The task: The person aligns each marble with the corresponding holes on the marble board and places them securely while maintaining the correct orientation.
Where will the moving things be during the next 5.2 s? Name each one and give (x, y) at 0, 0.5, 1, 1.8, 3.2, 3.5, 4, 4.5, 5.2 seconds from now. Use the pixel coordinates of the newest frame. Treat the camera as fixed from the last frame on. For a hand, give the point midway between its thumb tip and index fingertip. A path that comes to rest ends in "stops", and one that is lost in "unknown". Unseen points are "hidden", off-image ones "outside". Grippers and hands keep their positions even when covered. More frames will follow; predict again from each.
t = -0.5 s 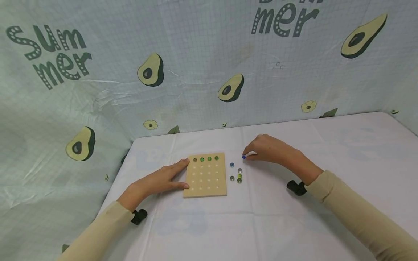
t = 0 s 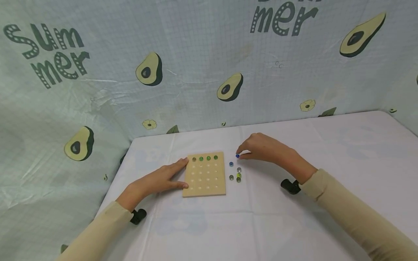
dark blue marble: (238, 156) (233, 155) (225, 157) (212, 159) (198, 164) (196, 165) stops
right hand: (237, 159) (231, 158) (224, 159) (210, 161) (196, 165) (194, 166) stops

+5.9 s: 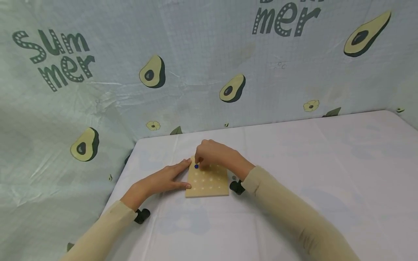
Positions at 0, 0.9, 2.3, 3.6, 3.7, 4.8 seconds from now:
right hand: (196, 167) (236, 162) (232, 166) (231, 164) (230, 164) (224, 163)

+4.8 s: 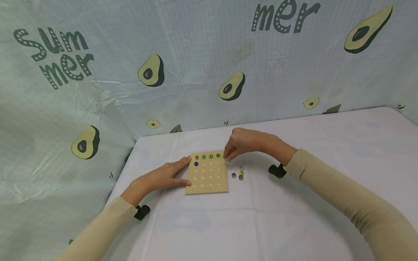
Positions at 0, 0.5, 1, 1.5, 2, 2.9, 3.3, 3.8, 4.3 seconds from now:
light blue glass marble: (226, 160) (219, 159) (214, 160) (211, 160) (208, 161) (204, 162) stops
right hand: (224, 161) (218, 160) (212, 161) (209, 162) (206, 163) (201, 163) (200, 163) (199, 164) (204, 163)

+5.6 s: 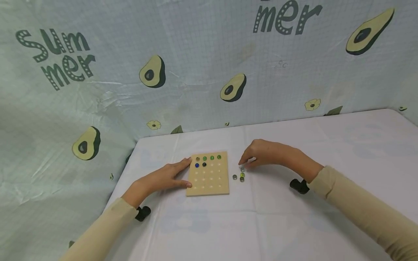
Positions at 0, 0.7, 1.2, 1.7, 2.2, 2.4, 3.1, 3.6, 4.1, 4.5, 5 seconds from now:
clear glass marble: (242, 170) (241, 168) (237, 164) (230, 163) (222, 162) (219, 161) (215, 161) (214, 162) (213, 163) stops
right hand: (241, 168) (239, 170) (235, 166) (228, 165) (220, 164) (217, 164) (213, 163) (212, 164) (211, 165) stops

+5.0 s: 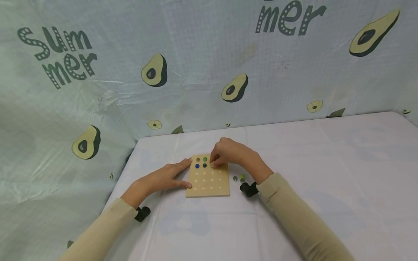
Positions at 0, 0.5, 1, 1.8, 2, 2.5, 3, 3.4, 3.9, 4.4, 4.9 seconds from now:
yellow-green marble: (243, 176) (243, 176) (243, 176) (242, 175) (242, 176) (241, 173) (238, 170) (231, 165) (224, 159) (220, 161) (220, 161)
right hand: (209, 166) (208, 166) (212, 166) (241, 175) (241, 177) (239, 175) (237, 171) (230, 167) (222, 165) (218, 164) (219, 164)

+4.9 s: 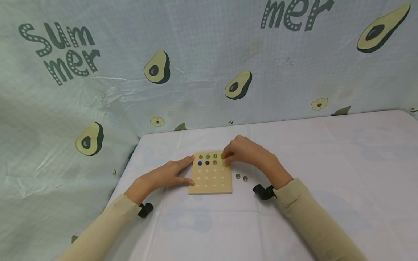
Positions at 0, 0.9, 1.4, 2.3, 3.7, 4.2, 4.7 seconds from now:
gray-green glass marble: (245, 178) (245, 178) (245, 178) (245, 178) (240, 175) (233, 175) (227, 173)
right hand: (222, 162) (220, 162) (220, 162) (242, 178) (240, 179) (231, 177) (226, 176)

